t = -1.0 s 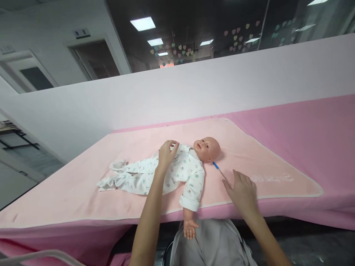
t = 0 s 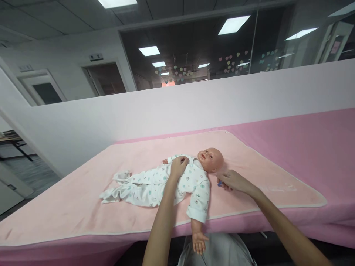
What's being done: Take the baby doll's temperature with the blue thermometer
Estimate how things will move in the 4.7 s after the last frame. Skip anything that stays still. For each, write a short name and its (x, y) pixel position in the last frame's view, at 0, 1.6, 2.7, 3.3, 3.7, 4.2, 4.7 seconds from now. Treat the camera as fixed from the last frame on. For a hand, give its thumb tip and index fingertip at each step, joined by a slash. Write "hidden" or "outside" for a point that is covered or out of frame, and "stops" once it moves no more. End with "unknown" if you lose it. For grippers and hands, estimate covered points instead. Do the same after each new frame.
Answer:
blue-capped thermometer: (222, 184) (198, 178) (223, 184) (223, 181) stops
left hand: (187, 159)/(189, 161) (188, 159)/(190, 162) (196, 167)/(195, 166) (193, 165)/(194, 165) (189, 166)/(192, 165) (192, 163)/(193, 163) (190, 161)/(194, 161)
right hand: (217, 171)/(219, 183) (213, 154)/(210, 149) (221, 190)/(222, 186) (220, 181)/(215, 173) (192, 165)/(184, 156) (194, 167)/(187, 159) (195, 166)/(188, 159)

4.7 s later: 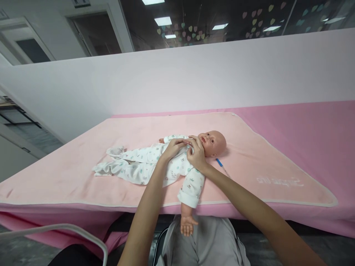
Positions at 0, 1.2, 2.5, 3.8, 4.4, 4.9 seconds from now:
left hand: (187, 144)/(191, 144) (186, 145)/(188, 147) (179, 148)/(178, 152) (177, 153)/(178, 151) stops
right hand: (191, 149)/(185, 141) (191, 150)/(182, 142) (183, 151)/(180, 151) (184, 151)/(181, 152) stops

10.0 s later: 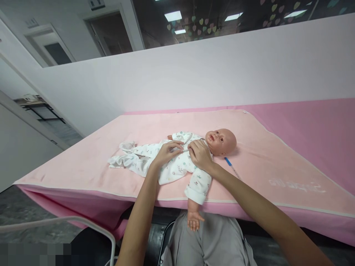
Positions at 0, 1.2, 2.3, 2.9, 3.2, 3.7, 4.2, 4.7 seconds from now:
left hand: (183, 151)/(185, 150) (183, 150)/(185, 149) (183, 151)/(185, 146) (182, 150)/(183, 144) (182, 150)/(181, 151) (167, 150)/(170, 157) (170, 157)/(170, 159) (167, 159)/(171, 154)

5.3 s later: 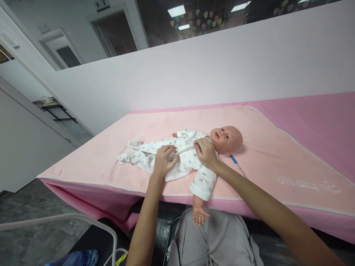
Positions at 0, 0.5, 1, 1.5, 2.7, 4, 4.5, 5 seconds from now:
left hand: (177, 156)/(177, 154) (176, 153)/(176, 152) (176, 151)/(174, 154) (200, 141)/(202, 138) (186, 132)/(188, 129) (191, 134)/(191, 131) (192, 135)/(192, 132) (196, 139)/(191, 130)
right hand: (197, 145)/(194, 147) (197, 145)/(194, 147) (197, 145)/(194, 146) (242, 174)/(244, 166) (200, 140)/(197, 141) (200, 141)/(195, 140) (200, 139)/(197, 143) (208, 134)/(208, 132)

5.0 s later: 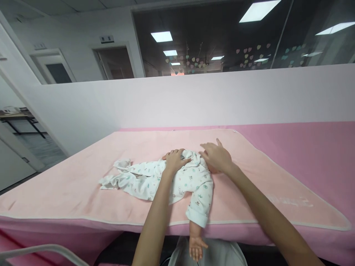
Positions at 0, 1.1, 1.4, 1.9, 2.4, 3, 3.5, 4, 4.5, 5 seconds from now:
right hand: (202, 154)/(201, 153) (224, 145)/(220, 145) (222, 145)/(217, 146) (220, 150)/(213, 150) (238, 143)/(237, 139) (223, 146)/(218, 148) unknown

